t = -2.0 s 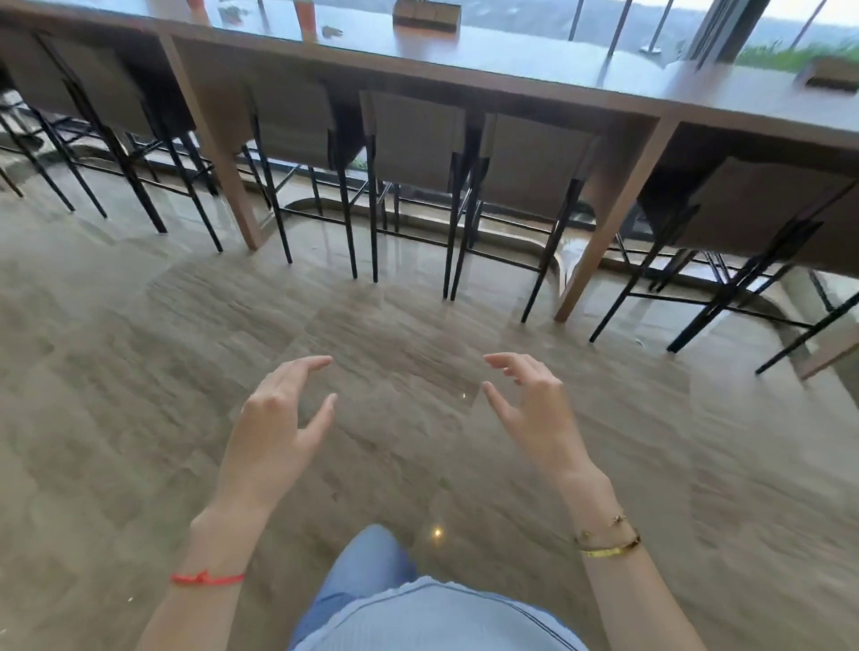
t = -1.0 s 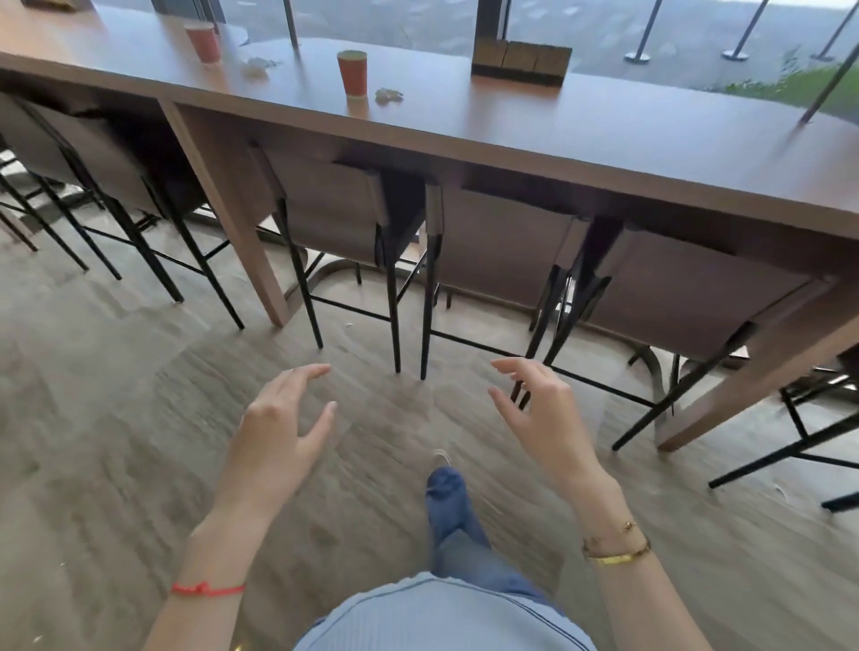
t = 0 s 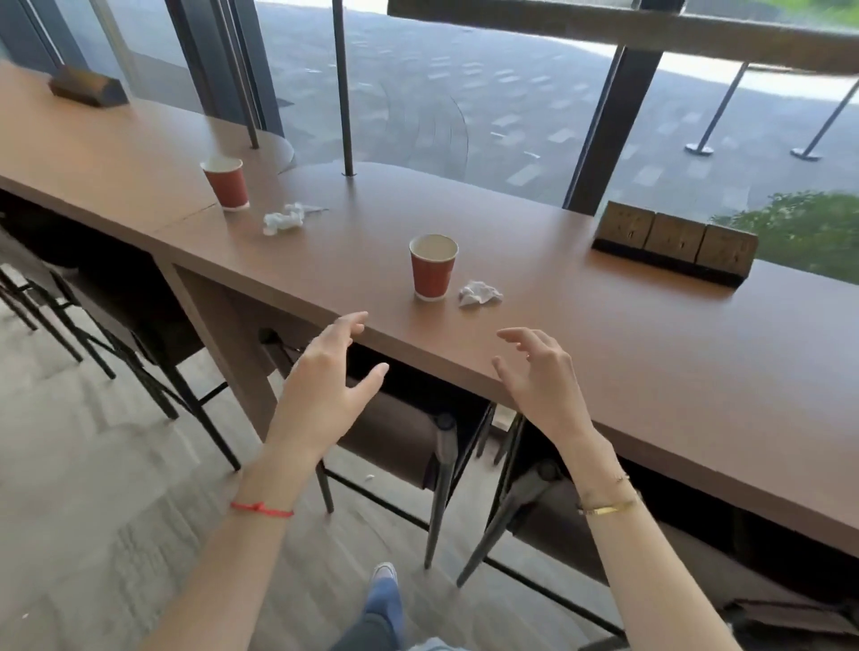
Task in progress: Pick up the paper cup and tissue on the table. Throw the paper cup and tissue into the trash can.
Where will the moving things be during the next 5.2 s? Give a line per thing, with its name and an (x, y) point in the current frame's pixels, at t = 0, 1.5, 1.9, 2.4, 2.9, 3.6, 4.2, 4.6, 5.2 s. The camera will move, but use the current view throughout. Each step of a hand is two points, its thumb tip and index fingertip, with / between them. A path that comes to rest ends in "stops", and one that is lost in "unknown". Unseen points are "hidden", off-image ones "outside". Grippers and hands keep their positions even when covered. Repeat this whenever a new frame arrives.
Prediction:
red paper cup: (432, 267) (445, 328) (451, 451) outside hidden hidden hidden hidden hidden
small crumpled white tissue: (478, 294) (546, 380) (547, 626) outside hidden hidden hidden hidden hidden
left hand: (385, 367)/(364, 313) (446, 358)/(438, 291) (422, 496)/(445, 423) outside unknown
right hand: (495, 362)/(498, 336) (539, 378)/(544, 381) (541, 625)/(538, 636) outside unknown

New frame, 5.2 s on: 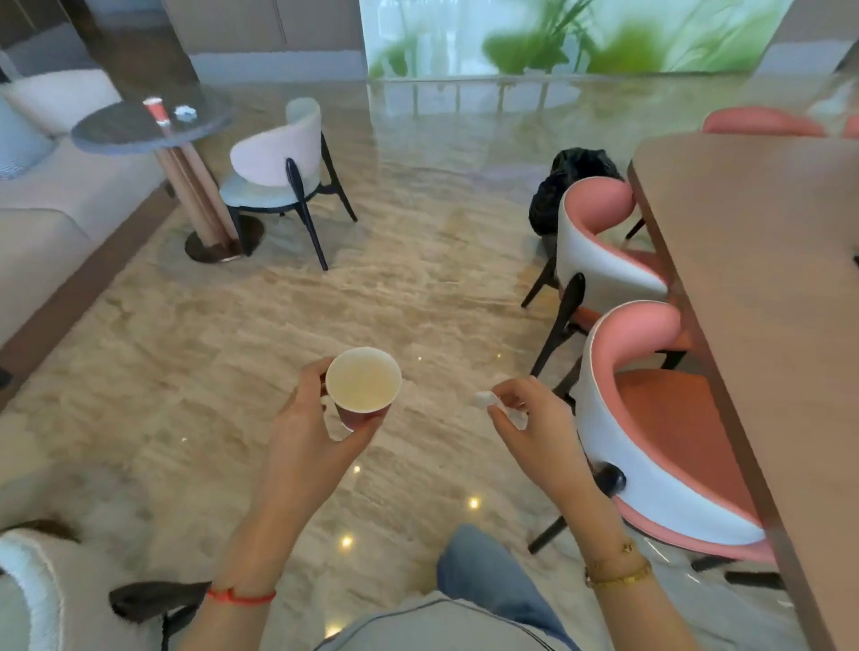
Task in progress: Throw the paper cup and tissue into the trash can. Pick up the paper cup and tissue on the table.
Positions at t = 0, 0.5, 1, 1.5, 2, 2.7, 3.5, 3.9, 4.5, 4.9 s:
red paper cup: (362, 385) (433, 232) (463, 165) (499, 103) (546, 108) (594, 125) (586, 150) (586, 150) hidden hidden
small crumpled white tissue: (489, 401) (522, 247) (532, 166) (548, 103) (584, 99) (604, 109) hidden hidden hidden (550, 75)
left hand: (384, 421)/(345, 365) (456, 211)/(437, 176) (483, 131)/(470, 107) (510, 68)/(504, 50) (555, 75)/(551, 63) (599, 86)/(600, 81) (599, 71)/(603, 70) (599, 68)/(604, 66) (592, 68)/(603, 66) (587, 79)/(599, 78)
right hand: (493, 408)/(491, 398) (521, 233)/(522, 228) (530, 147)/(531, 147) (547, 89)/(547, 88) (584, 91)/(585, 91) (612, 101)/(615, 103) (628, 84)/(631, 87) (631, 83)/(634, 84) (604, 79)/(612, 79) (568, 98)/(577, 95)

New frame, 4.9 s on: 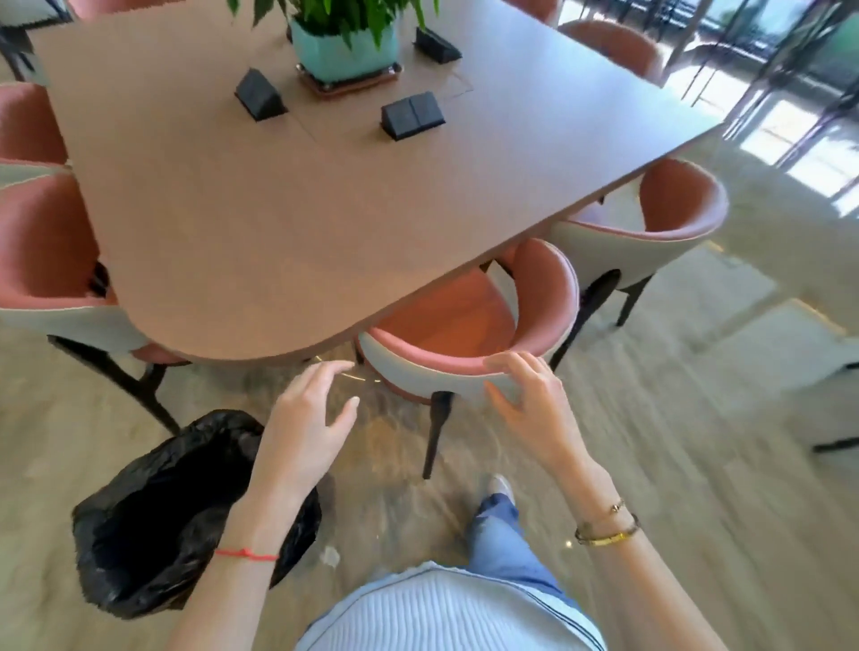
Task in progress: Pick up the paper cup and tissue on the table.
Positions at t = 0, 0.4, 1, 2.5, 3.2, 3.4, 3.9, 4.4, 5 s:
left hand: (356, 400)/(354, 365) (620, 326)/(625, 298) (825, 248)/(841, 225) outside outside outside outside outside outside
right hand: (490, 388)/(485, 365) (746, 360)/(750, 343) outside outside outside outside outside outside outside

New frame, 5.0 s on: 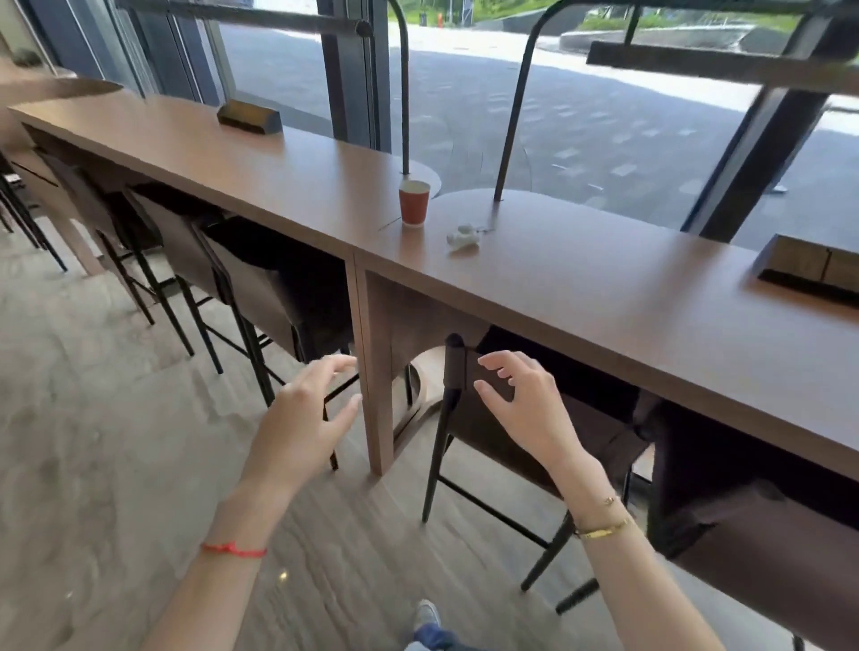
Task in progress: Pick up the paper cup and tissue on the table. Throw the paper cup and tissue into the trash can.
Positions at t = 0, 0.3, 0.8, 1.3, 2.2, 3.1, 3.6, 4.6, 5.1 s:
red paper cup: (413, 203) (413, 203) (413, 203) (415, 204) (282, 427) hidden hidden hidden hidden
large crumpled white tissue: (464, 238) (464, 238) (463, 236) (459, 234) (354, 358) hidden hidden hidden hidden
left hand: (359, 400)/(357, 363) (391, 272)/(383, 241) (411, 214)/(389, 180) (417, 217)/(403, 191) (326, 436)/(274, 440) unknown
right hand: (478, 384)/(479, 362) (475, 267)/(479, 248) (458, 233)/(463, 217) (460, 225)/(462, 229) (351, 361)/(342, 357) unknown

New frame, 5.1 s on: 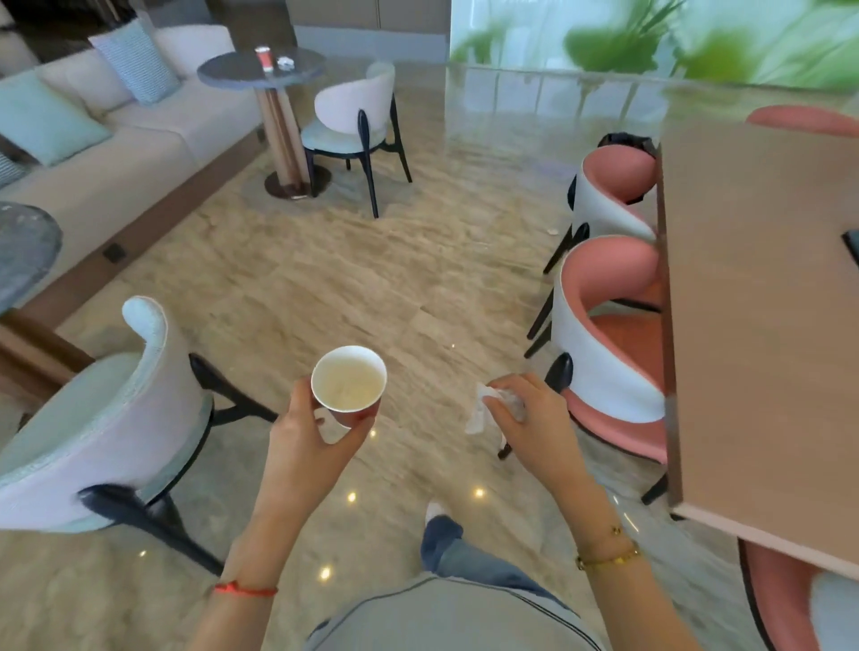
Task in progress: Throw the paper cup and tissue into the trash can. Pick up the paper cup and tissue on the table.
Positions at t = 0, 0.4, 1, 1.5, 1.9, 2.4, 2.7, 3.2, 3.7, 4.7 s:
red paper cup: (349, 384) (398, 199) (459, 74) (518, 41) (555, 20) (597, 20) (626, 36) (652, 70) (644, 73) hidden
large crumpled white tissue: (487, 407) (485, 231) (508, 126) (553, 86) (585, 62) (617, 58) (638, 65) (650, 92) hidden hidden
left hand: (376, 419)/(335, 385) (411, 233)/(387, 209) (463, 102)/(454, 83) (520, 66)/(513, 50) (555, 43)/(550, 29) (593, 40)/(595, 28) (623, 52)/(623, 46) (644, 81)/(644, 79) (632, 65)/(635, 62) (498, 32)/(492, 26)
right hand: (487, 399)/(487, 388) (487, 224)/(488, 222) (510, 120)/(513, 120) (555, 83)/(557, 82) (588, 58)/(589, 59) (620, 55)/(621, 57) (643, 61)/(644, 64) (655, 88)/(659, 92) (661, 68)/(666, 69) (524, 28)/(520, 25)

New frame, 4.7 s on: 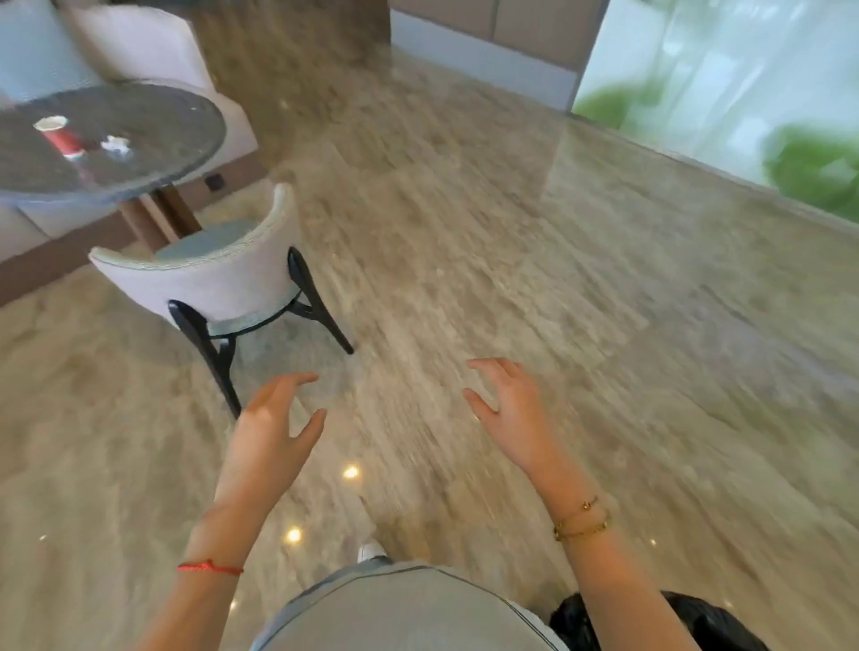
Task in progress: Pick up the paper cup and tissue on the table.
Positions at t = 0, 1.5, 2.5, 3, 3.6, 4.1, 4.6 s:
red paper cup: (60, 137) (60, 137) (60, 137) (70, 135) (22, 115) outside (7, 246)
twisted white tissue: (115, 145) (115, 145) (115, 145) (109, 150) (46, 124) outside outside
left hand: (323, 416)/(317, 380) outside (11, 103)/(1, 81) (44, 118)/(51, 103) outside outside outside
right hand: (466, 390)/(468, 363) outside (82, 115)/(94, 108) (101, 136)/(100, 136) (24, 107)/(28, 102) outside outside

